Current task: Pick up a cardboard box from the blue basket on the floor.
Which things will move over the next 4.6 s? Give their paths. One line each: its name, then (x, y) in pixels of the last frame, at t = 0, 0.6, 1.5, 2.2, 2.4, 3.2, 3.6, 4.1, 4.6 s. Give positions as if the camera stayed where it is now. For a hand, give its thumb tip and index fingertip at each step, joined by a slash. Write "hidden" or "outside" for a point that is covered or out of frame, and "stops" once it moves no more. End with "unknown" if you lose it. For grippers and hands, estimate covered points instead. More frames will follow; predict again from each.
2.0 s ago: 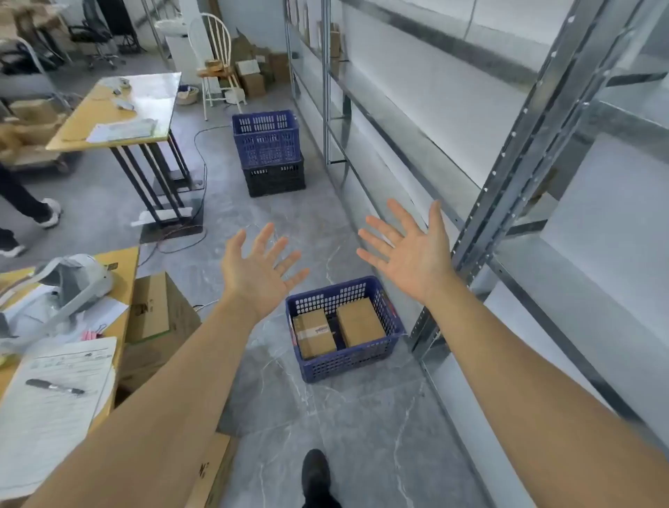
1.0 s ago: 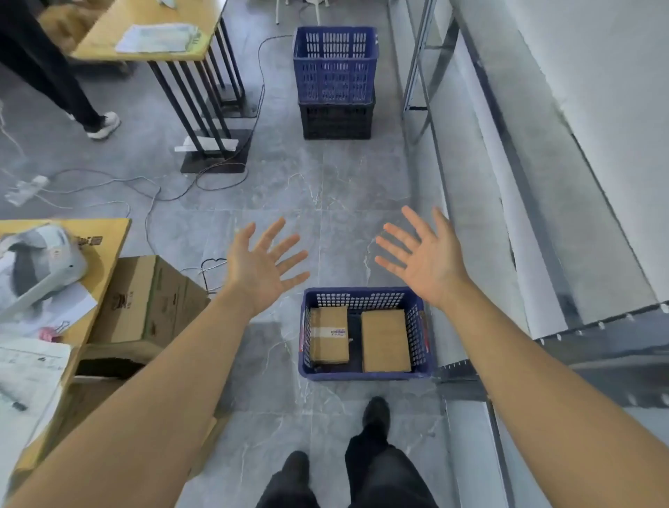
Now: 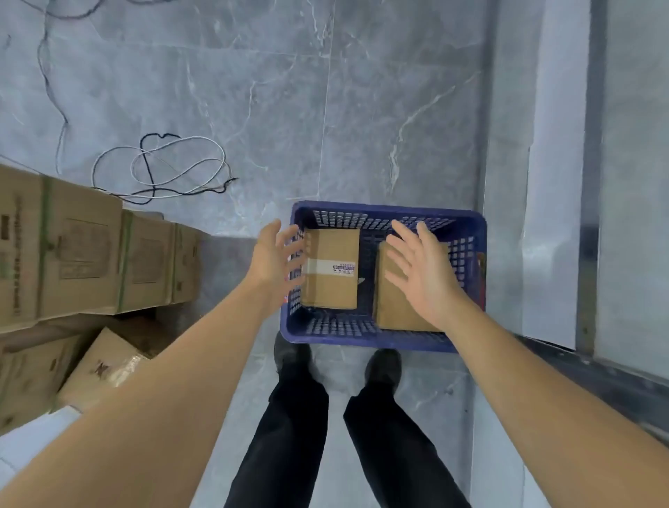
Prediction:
cardboard box with white tape: (331, 269) (331, 269) (351, 271) (380, 253) (386, 252) (380, 267) (378, 268) (344, 278) (353, 267)
left hand: (278, 222)/(299, 226) (314, 249)/(314, 253) (318, 250)/(318, 255) (309, 278)/(322, 257) (330, 271)/(329, 244) (306, 263)/(334, 247) (343, 290)/(316, 226) (304, 310)/(282, 225) (263, 240)/(291, 213)
right hand: (416, 223)/(391, 221) (371, 251)/(362, 247) (391, 258)/(381, 253) (447, 226)/(427, 204) (459, 231)/(443, 206) (479, 302)/(402, 240) (435, 288)/(416, 254) (425, 288)/(420, 246) (435, 254)/(406, 237)

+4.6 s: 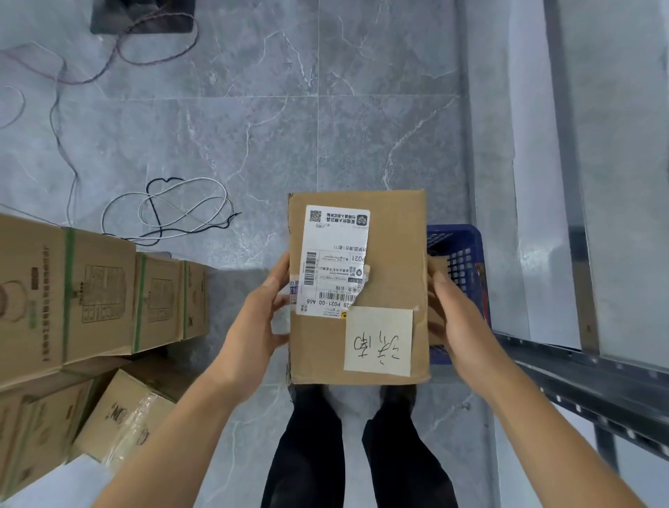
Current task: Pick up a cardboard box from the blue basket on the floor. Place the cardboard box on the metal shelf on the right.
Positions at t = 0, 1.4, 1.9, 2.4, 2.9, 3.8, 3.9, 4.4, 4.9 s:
cardboard box with white tape: (359, 287) (368, 270) (398, 277) (403, 260) (454, 264) hidden hidden hidden hidden
left hand: (275, 269)/(299, 243) (237, 247)/(269, 227) (251, 222)/(292, 198) (195, 160)/(297, 181) (224, 136)/(318, 130) unknown
right hand: (433, 269)/(405, 256) (520, 229)/(442, 263) (549, 253)/(467, 250) (622, 250)/(508, 257) (640, 289)/(508, 265) unknown

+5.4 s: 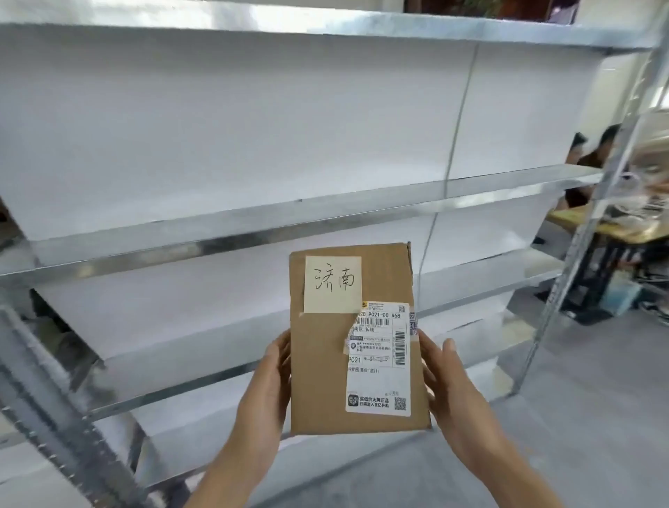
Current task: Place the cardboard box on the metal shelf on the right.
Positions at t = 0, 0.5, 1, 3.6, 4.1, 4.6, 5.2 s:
cardboard box with white tape: (358, 339) (562, 327) (598, 280) (662, 118) (624, 131) (601, 145) (605, 142)
left hand: (281, 342)/(306, 326) (478, 315)/(503, 312) (521, 264)/(547, 266) (624, 110)/(607, 119) (578, 107)/(587, 113) (557, 123)/(554, 135) (565, 121)/(545, 132)
right hand: (442, 333)/(404, 326) outside/(609, 328) outside/(658, 280) outside (657, 119)/(637, 125) (630, 125)/(616, 132) (640, 121)/(625, 129)

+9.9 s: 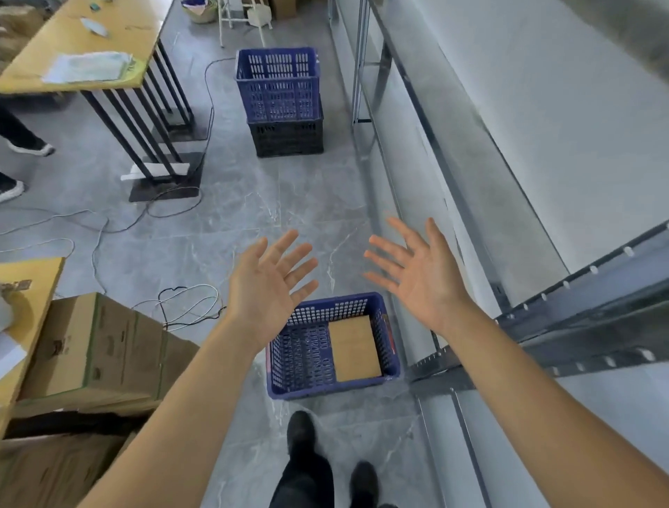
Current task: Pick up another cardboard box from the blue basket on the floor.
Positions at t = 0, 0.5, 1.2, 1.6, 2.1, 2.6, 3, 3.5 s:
cardboard box with red print: (353, 349) (353, 349) (353, 349) (353, 349) (353, 346) (349, 338) (335, 307) (314, 252)
left hand: (267, 240)/(299, 233) (289, 237)/(309, 237) (314, 305)/(321, 305) (316, 325)/(322, 326) (324, 334)/(329, 338) (321, 330)/(329, 332) (293, 299)/(310, 304) (249, 242)/(278, 241)
right hand: (424, 219)/(390, 219) (393, 225)/(372, 227) (380, 296)/(370, 297) (371, 317)/(369, 318) (375, 326)/(372, 330) (370, 320)/(365, 322) (367, 289)/(357, 287) (367, 225)/(341, 236)

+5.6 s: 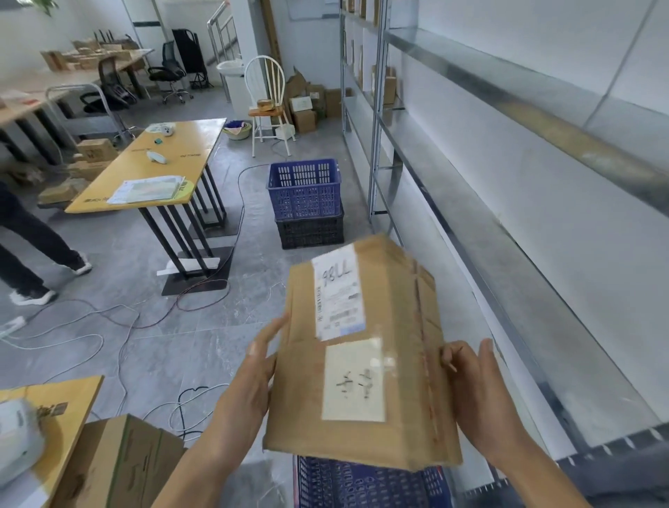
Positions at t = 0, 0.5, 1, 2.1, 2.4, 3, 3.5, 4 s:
cardboard box with red print: (363, 356) (383, 395) (364, 401) (335, 356) (336, 359) (310, 354) (318, 355) (434, 436)
right hand: (484, 343)/(432, 364) (464, 328)/(412, 340) (442, 321)/(408, 336) (422, 376)/(422, 318) (453, 324)/(410, 330) (410, 370)/(392, 345) (392, 403)/(373, 400) (526, 464)/(476, 420)

